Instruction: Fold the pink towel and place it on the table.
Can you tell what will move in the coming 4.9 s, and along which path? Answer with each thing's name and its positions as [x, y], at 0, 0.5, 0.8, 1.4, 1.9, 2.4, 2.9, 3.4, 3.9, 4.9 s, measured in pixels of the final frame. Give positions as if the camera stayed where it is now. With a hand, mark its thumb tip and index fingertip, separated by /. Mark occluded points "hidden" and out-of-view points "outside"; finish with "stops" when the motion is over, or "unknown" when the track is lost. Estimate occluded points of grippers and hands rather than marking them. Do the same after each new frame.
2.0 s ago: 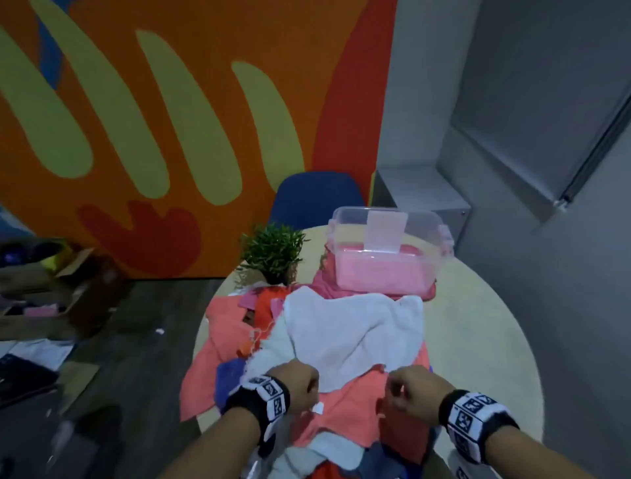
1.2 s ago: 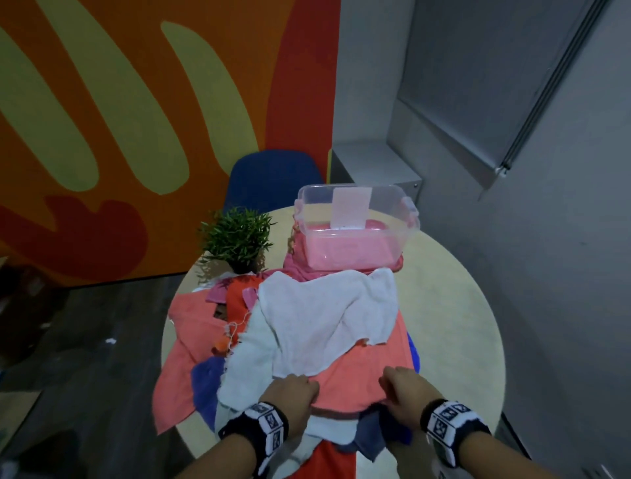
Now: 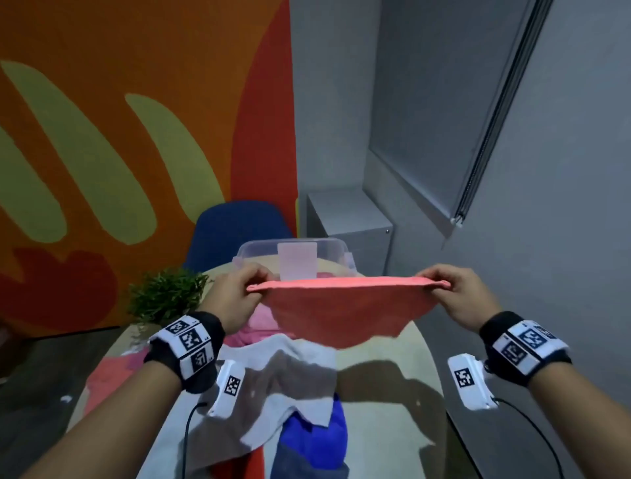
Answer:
coral pink towel: [347, 308] [366, 437] [369, 439] [361, 426] [361, 424] [373, 413] [376, 393] [422, 325] [409, 365] [394, 446]
left hand: [258, 295]/[273, 288] [287, 476]/[299, 478] [302, 422]/[299, 426] [299, 383]/[299, 384] [300, 383]/[305, 382] [343, 386]/[347, 362] [378, 346]/[382, 343] [384, 302]/[383, 294] [374, 311]/[377, 306] outside
right hand: [433, 295]/[416, 286] [443, 466]/[455, 478] [434, 439]/[441, 443] [421, 406]/[416, 400] [425, 406]/[418, 403] [401, 379]/[398, 365] [397, 383]/[393, 370] [453, 295]/[454, 288] [440, 306]/[439, 304] outside

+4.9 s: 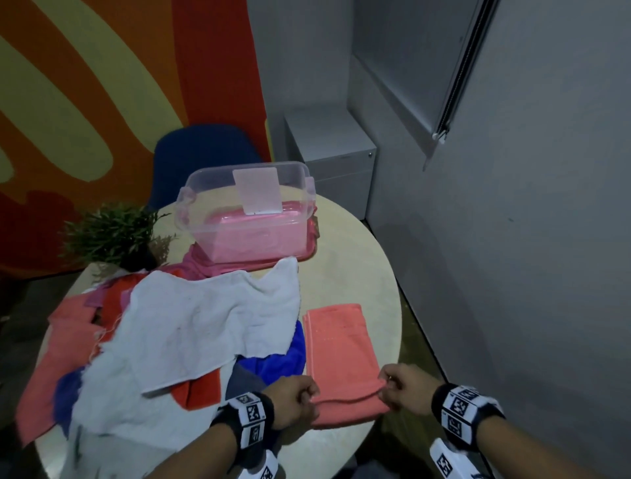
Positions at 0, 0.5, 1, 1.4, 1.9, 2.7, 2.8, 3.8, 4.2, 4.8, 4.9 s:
coral pink towel: [342, 363] [340, 352] [338, 344] [338, 340] [341, 336] [342, 357] [342, 357] [344, 356] [350, 355] [349, 349] [350, 349]
left hand: [316, 404]/[317, 398] [309, 349]/[313, 340] [306, 319]/[311, 311] [307, 322]/[305, 301] [320, 344]/[325, 330] [322, 384]/[323, 328] [321, 383]/[321, 327] [313, 396]/[317, 378] [316, 369]/[317, 369] [317, 339]/[315, 344] [318, 338]/[315, 341]
right hand: [381, 393]/[383, 392] [379, 345]/[374, 347] [365, 313]/[363, 318] [364, 319]/[365, 311] [361, 336]/[362, 309] [366, 384]/[353, 323] [367, 384]/[355, 321] [377, 385]/[373, 377] [383, 372]/[382, 369] [373, 352]/[373, 342] [374, 345]/[376, 340]

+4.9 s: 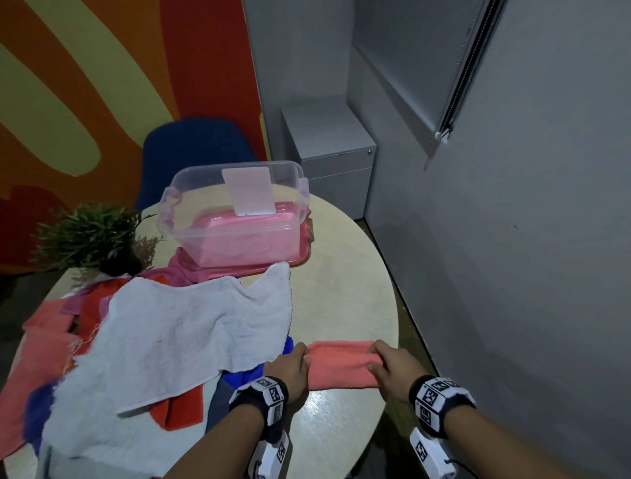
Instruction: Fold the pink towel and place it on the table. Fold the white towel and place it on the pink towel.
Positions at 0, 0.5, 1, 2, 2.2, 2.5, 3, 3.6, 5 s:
coral pink towel: [342, 364] [340, 360] [343, 359] [331, 352] [332, 348] [332, 334] [335, 285] [326, 286] [244, 349]
left hand: [309, 352]/[306, 356] [306, 343]/[303, 345] [326, 352]/[324, 337] [297, 377]/[319, 342] [297, 372]/[320, 337] [301, 351]/[320, 325] [310, 321]/[320, 287] [297, 312]/[302, 295] [108, 320]/[132, 309]
right hand: [368, 361]/[370, 355] [364, 345]/[369, 344] [367, 348]/[368, 348] [364, 369]/[350, 344] [364, 368]/[349, 343] [365, 353]/[349, 330] [365, 302]/[347, 278] [346, 304]/[336, 288] [163, 315]/[155, 304]

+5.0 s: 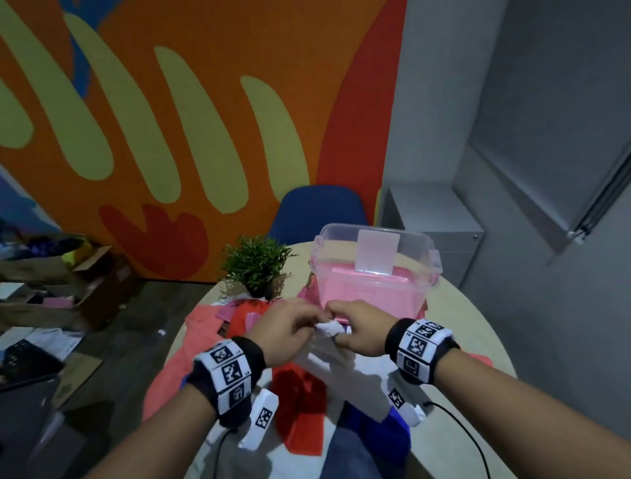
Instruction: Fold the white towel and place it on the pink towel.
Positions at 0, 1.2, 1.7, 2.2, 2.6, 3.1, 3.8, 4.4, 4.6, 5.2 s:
white towel: [345, 367] [335, 259] [331, 362] [333, 397] [328, 409] [330, 410] [331, 427] stops
left hand: [309, 327]/[326, 324] [230, 154]/[224, 133] [263, 269]/[269, 269] [259, 411]/[272, 409] [263, 461]/[271, 467] [283, 429]/[283, 434] outside/[264, 457] [260, 471]/[270, 464] [280, 468]/[273, 427] [260, 457]/[279, 440]
right hand: [336, 337]/[330, 325] [424, 160]/[438, 140] [385, 268]/[383, 256] [400, 401]/[392, 402] [398, 460]/[395, 469] [393, 437]/[398, 436] [408, 474]/[399, 441] [393, 472]/[398, 434] [396, 451]/[394, 434] [412, 458]/[401, 453]

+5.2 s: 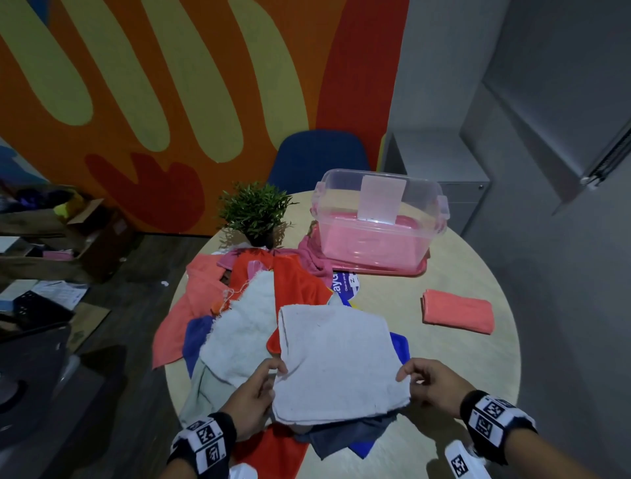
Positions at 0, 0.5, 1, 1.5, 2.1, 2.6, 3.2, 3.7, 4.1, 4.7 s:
white towel: [337, 363] [335, 357] [336, 351] [346, 353] [334, 353] [333, 351] [345, 347] [450, 317] [492, 333] [470, 382]
left hand: [268, 390]/[286, 375] [270, 401]/[284, 396] [270, 387]/[282, 384] [296, 351]/[276, 368] [276, 335]/[277, 343] [274, 335]/[273, 344] [292, 345]/[281, 332] [396, 323]/[388, 283] [472, 290]/[478, 277] [438, 390]/[448, 384]
right hand: [411, 389]/[401, 385] [407, 361]/[410, 367] [407, 360]/[418, 371] [410, 340]/[414, 354] [384, 343]/[386, 342] [385, 345]/[392, 346] [405, 346]/[401, 329] [468, 295]/[454, 268] [517, 302]/[512, 285] [493, 399]/[488, 390]

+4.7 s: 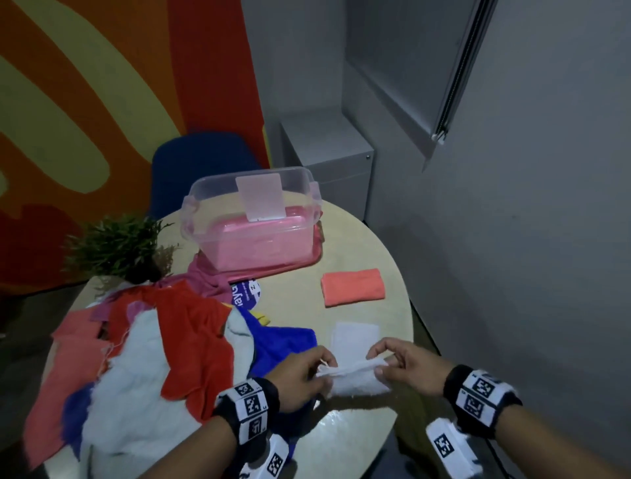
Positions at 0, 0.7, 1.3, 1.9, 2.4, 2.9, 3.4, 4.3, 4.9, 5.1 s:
white towel: [355, 360] [365, 376] [366, 378] [362, 366] [360, 360] [360, 359] [360, 356] [361, 354] [360, 334] [357, 324]
left hand: [329, 380]/[335, 371] [341, 361]/[344, 331] [348, 388]/[349, 348] [334, 368]/[345, 333] [337, 408]/[348, 373] [339, 362]/[337, 366] [330, 340]/[330, 339] [334, 339]/[332, 338] [333, 340]/[334, 327] [337, 329]/[335, 317]
right hand: [375, 369]/[372, 361] [382, 352]/[386, 344] [379, 397]/[375, 351] [382, 395]/[381, 351] [399, 387]/[384, 364] [390, 373]/[385, 367] [386, 350]/[381, 345] [373, 339]/[381, 340] [370, 315]/[371, 308] [386, 338]/[365, 327]

